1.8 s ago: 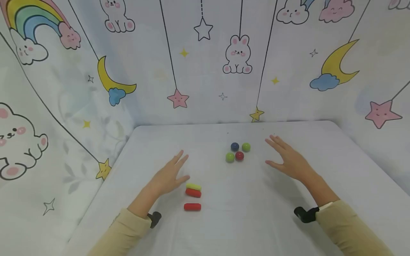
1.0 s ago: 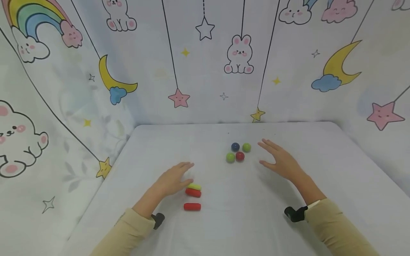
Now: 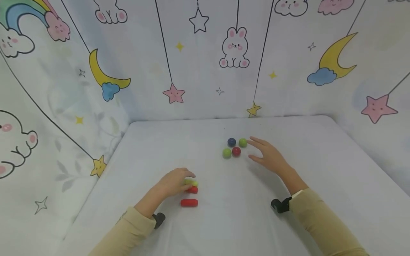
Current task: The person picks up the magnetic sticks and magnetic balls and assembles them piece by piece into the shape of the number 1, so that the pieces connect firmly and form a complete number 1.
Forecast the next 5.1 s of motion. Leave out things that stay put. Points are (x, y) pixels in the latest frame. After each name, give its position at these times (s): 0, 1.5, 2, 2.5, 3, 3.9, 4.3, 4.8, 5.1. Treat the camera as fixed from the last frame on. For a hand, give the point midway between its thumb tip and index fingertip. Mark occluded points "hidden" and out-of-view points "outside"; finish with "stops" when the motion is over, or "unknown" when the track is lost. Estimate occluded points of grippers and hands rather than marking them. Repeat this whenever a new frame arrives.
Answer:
yellow-green magnetic stick: (192, 183) (194, 181) (196, 180) (203, 180) (204, 180) (210, 179) (214, 180) (214, 184) (215, 185)
red magnetic ball: (236, 151) (236, 151) (236, 151) (236, 152) (237, 152) (238, 158) (237, 160) (236, 163) (233, 164)
left hand: (194, 184) (195, 182) (197, 180) (203, 178) (203, 181) (209, 181) (212, 181) (215, 183) (215, 182)
right hand: (250, 150) (240, 150) (238, 152) (237, 152) (237, 152) (239, 159) (238, 162) (236, 164) (234, 164)

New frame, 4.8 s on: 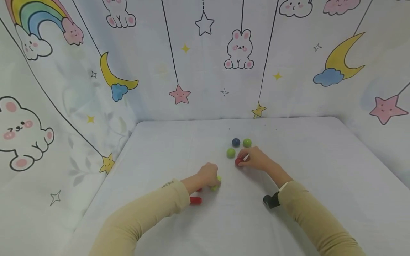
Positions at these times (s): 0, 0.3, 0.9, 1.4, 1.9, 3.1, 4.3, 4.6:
yellow-green magnetic stick: (217, 183) (219, 184) (222, 184) (227, 184) (228, 182) (227, 179) stops
red magnetic ball: (239, 162) (237, 164) (232, 165) (228, 167) stops
left hand: (218, 182) (219, 181) (222, 182) (226, 183) (228, 180) (226, 177) (226, 175) (225, 174)
right hand: (240, 163) (237, 164) (233, 165) (230, 167) (229, 167) (227, 167) (230, 161) (231, 157)

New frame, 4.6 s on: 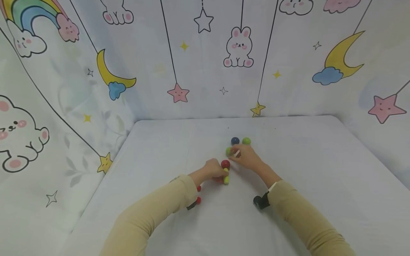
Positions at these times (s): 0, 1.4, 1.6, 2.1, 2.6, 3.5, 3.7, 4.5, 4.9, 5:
green magnetic ball: (229, 152) (230, 152) (230, 152) (233, 155) (236, 162) (235, 168) (235, 169) (234, 175) (233, 178) (232, 179)
right hand: (231, 157) (230, 153) (231, 153) (234, 155) (237, 161) (236, 169) (236, 169) (236, 176) (235, 178) (234, 180)

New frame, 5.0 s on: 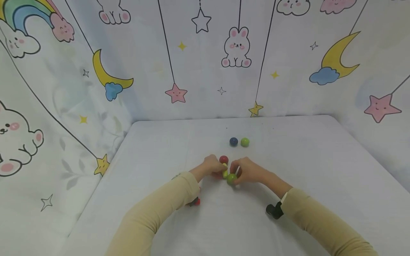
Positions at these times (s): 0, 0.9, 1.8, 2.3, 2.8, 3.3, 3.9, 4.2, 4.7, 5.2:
yellow-green magnetic stick: (225, 171) (225, 170) (225, 169) (224, 166) (223, 165) (223, 162) stops
red magnetic ball: (224, 160) (224, 159) (224, 159) (223, 157) (223, 155) (222, 153) stops
green magnetic ball: (231, 179) (227, 182) (227, 181) (226, 179) (225, 177) (224, 173) stops
left hand: (223, 168) (223, 168) (223, 168) (221, 172) (211, 177) (202, 181) (194, 186) (195, 187) (195, 190) (200, 186)
right hand: (233, 180) (228, 182) (228, 181) (227, 180) (226, 178) (224, 173) stops

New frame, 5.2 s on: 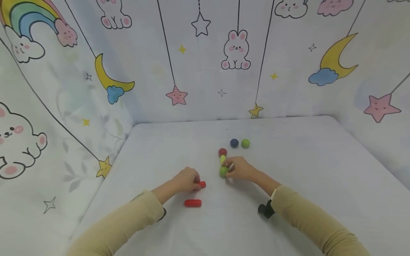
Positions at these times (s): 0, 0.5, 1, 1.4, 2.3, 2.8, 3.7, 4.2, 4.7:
red magnetic stick: (201, 185) (205, 182) (213, 185) (215, 184) (223, 184) (223, 183) (223, 180) stops
left hand: (201, 187) (207, 184) (214, 185) (216, 183) (224, 184) (224, 182) (224, 179) stops
right hand: (225, 172) (224, 171) (223, 170) (224, 169) (224, 169) (224, 169) (224, 168) (225, 166) (234, 158)

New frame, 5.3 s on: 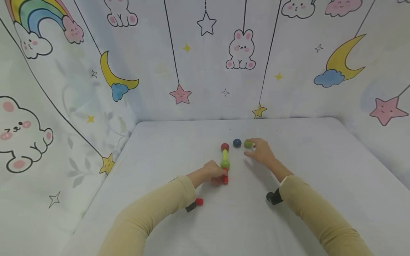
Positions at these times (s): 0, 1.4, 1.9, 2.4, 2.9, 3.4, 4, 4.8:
green magnetic ball: (249, 144) (246, 147) (246, 152) (245, 159) (241, 168) (239, 174) (236, 181) (229, 185)
right hand: (248, 147) (247, 147) (246, 153) (245, 159) (242, 168) (240, 176) (238, 183) (232, 186)

